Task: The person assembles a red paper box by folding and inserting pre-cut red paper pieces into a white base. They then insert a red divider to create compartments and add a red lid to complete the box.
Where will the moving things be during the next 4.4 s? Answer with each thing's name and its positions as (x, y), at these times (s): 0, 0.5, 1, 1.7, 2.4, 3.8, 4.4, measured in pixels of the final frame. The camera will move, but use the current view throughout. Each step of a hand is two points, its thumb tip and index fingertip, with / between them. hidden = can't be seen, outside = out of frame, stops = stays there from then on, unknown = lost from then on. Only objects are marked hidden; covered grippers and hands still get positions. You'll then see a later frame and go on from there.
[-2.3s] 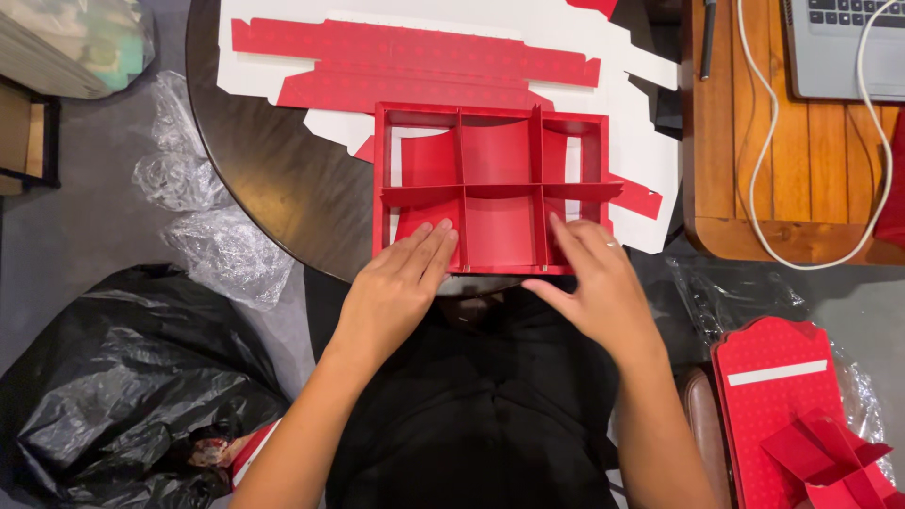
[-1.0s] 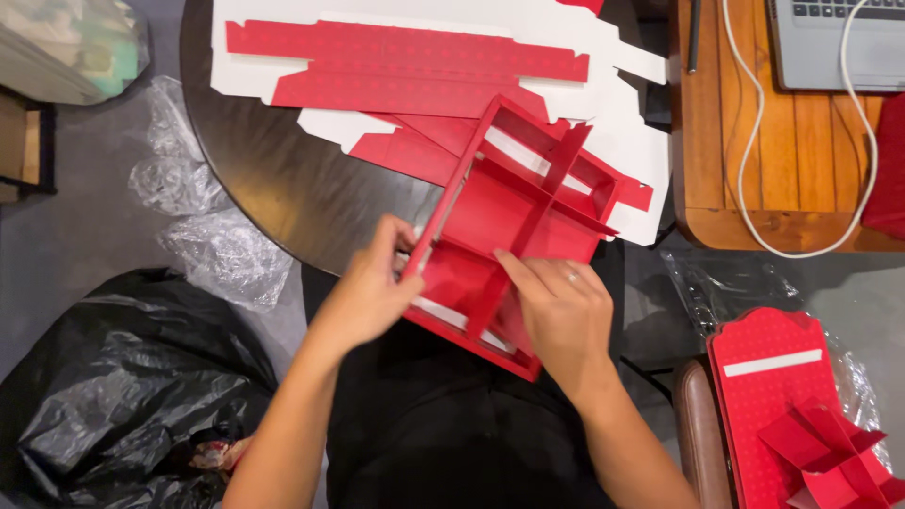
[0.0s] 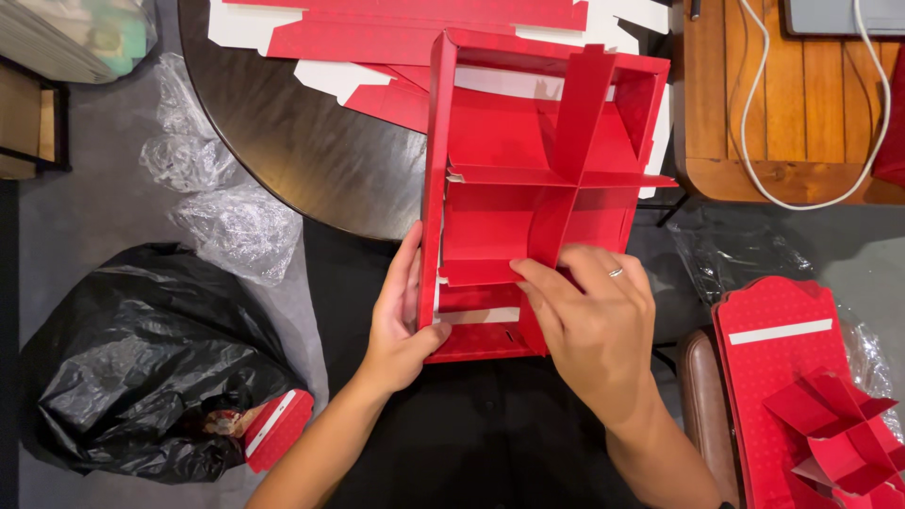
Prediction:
red paper box tray: (534, 198) (510, 222) (498, 248) (489, 217) stops
long red slotted divider strip: (561, 191) (536, 208) (513, 233) (491, 207) stops
red folded insert with two ridges: (523, 219) (510, 236) (494, 259) (483, 219) stops
left hand: (441, 330)/(419, 225) (440, 341)/(402, 243) (433, 362)/(392, 269) (392, 233)/(392, 200) (414, 155)/(416, 150) (397, 193)/(400, 181) (412, 172)/(423, 157)
right hand: (523, 283)/(523, 259) (517, 292)/(502, 263) (504, 313)/(491, 288) (495, 261)/(484, 241) (492, 255)/(481, 240) stops

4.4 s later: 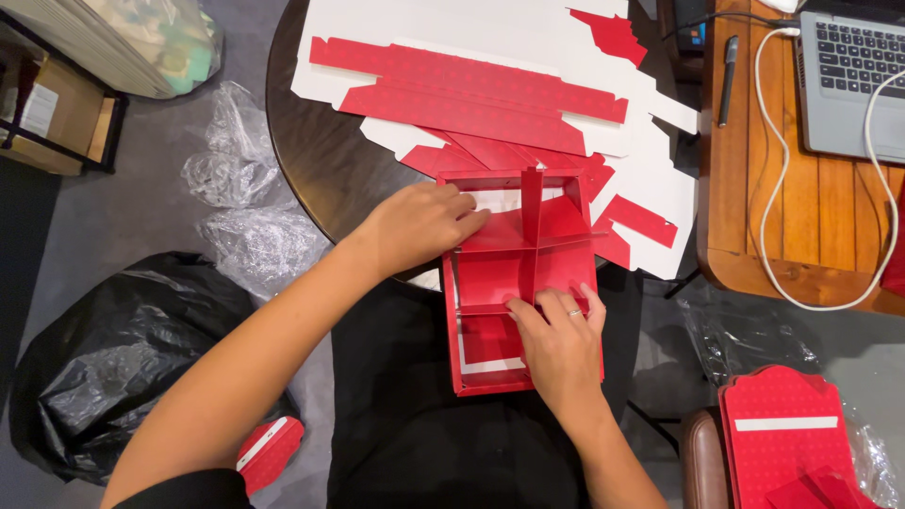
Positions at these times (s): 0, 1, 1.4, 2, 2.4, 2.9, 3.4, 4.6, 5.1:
red paper box tray: (522, 280) (518, 273) (514, 270) (513, 267) (513, 267) (520, 267) (534, 270) (492, 235) (497, 239)
long red slotted divider strip: (530, 271) (520, 263) (517, 262) (515, 259) (515, 261) (522, 267) (537, 267) (501, 240) (506, 247)
red folded insert with two ridges: (518, 279) (514, 268) (511, 264) (510, 262) (512, 266) (519, 272) (534, 270) (496, 248) (500, 253)
left hand: (457, 231)/(469, 219) (460, 227)/(496, 202) (443, 322)/(453, 296) (443, 349)/(444, 343) (453, 357)/(444, 369) (452, 337)/(444, 333) (443, 355)/(473, 304) (485, 343)/(495, 310) (487, 342)/(495, 314)
right hand: (517, 316)/(515, 301) (511, 303)/(508, 290) (504, 299)/(501, 288) (500, 298)/(500, 292) (499, 300)/(501, 295) (562, 328)/(570, 309) (561, 372)/(584, 328) (614, 309)/(586, 306) (609, 307)/(584, 286)

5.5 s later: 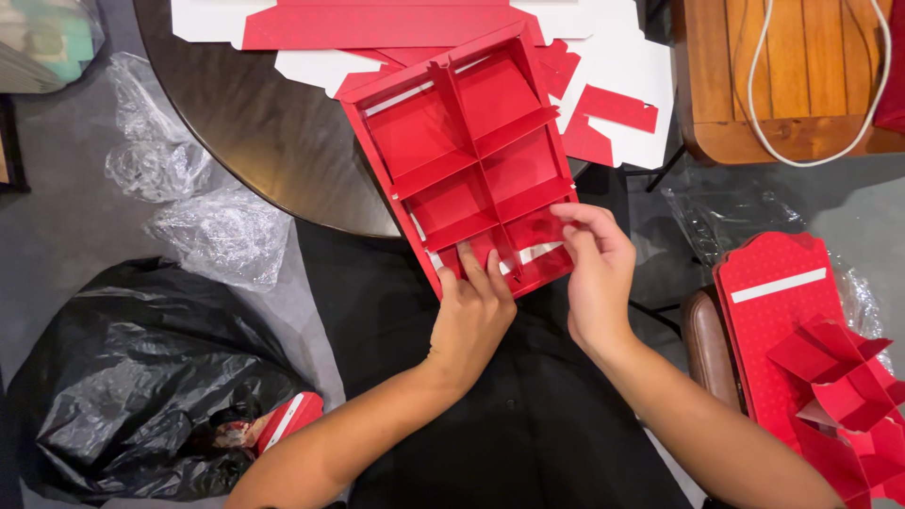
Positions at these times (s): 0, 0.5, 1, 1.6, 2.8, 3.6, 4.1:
left hand: (481, 279)/(485, 248) (481, 282)/(486, 246) (477, 286)/(479, 257) (475, 286)/(477, 255) (452, 304)/(434, 296) (462, 304)/(455, 272) (475, 302)/(457, 229)
right hand: (572, 229)/(556, 212) (565, 233)/(568, 217) (567, 235)/(563, 217) (563, 237)/(564, 223) (545, 254)/(538, 233) (550, 262)/(527, 255) (543, 267)/(523, 259)

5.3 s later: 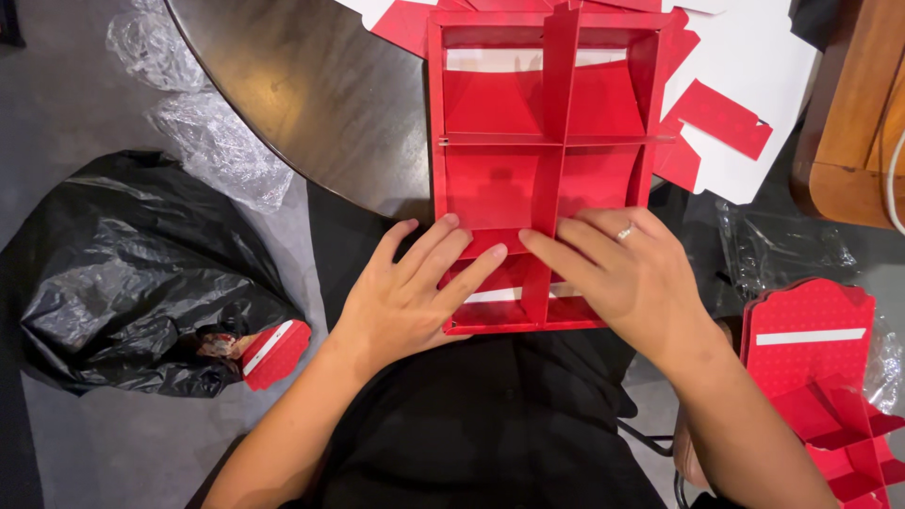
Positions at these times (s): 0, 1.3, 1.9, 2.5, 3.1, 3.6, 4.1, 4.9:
long red slotted divider strip: (550, 170) (557, 171) (547, 182) (548, 180) (564, 45) (542, 74) (559, 161) (560, 153)
left hand: (481, 307)/(496, 246) (501, 260)/(512, 191) (507, 244)/(520, 134) (519, 248)/(525, 132) (462, 177)/(436, 102) (453, 173)/(436, 119) (451, 199)/(431, 141) (458, 259)/(441, 200)
right hand: (556, 287)/(534, 233) (548, 256)/(541, 207) (549, 232)/(564, 194) (542, 186)/(570, 206) (503, 187)/(492, 95) (497, 155)/(479, 130) (490, 246)/(477, 228) (497, 243)/(494, 238)

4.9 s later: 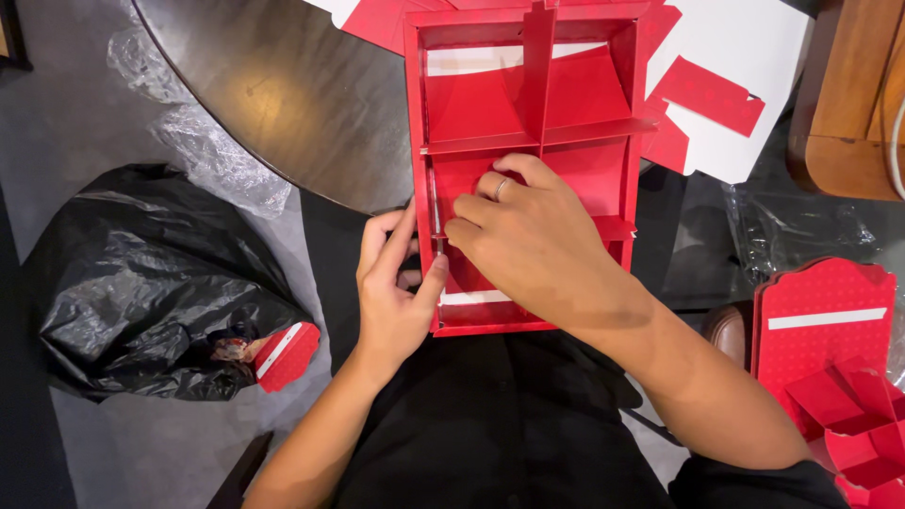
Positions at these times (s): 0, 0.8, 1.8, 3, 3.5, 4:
red paper box tray: (527, 173) (525, 171) (527, 193) stops
long red slotted divider strip: (534, 141) (522, 140) (529, 171) outside stops
left hand: (442, 255)/(420, 196) (446, 259)/(426, 202) (494, 182)/(512, 141) (481, 182)/(512, 140) (503, 178)/(496, 132) (502, 195)/(496, 131)
right hand: (476, 237)/(473, 232) (469, 236)/(463, 229) (523, 186)/(552, 210) (608, 185)/(636, 119) (630, 135)/(635, 113) (618, 132)/(631, 94)

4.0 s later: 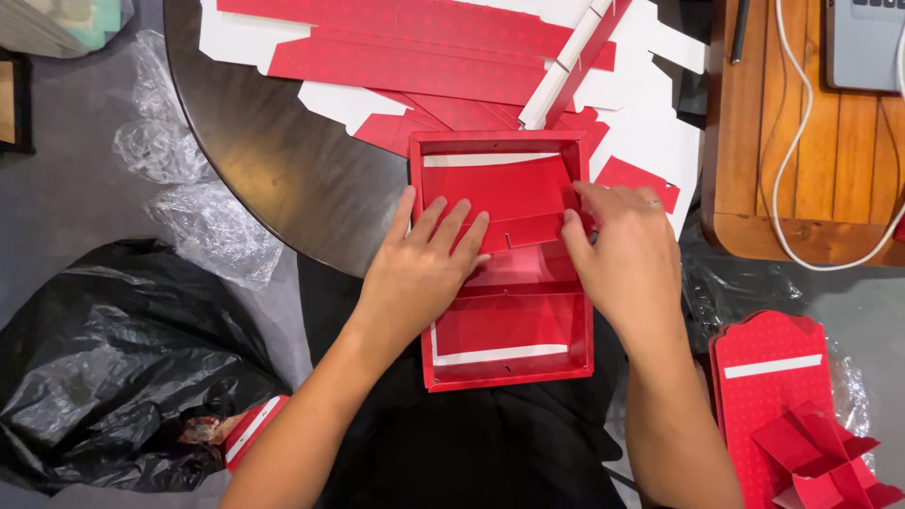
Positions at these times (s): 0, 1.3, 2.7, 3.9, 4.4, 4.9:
left hand: (484, 262)/(478, 214) (459, 253)/(485, 205) (514, 254)/(514, 206) stops
right hand: (570, 214)/(576, 187) (549, 227)/(551, 194) (577, 333)/(594, 302) (561, 304)/(571, 286) (559, 329)/(552, 312) (562, 322)/(557, 317)

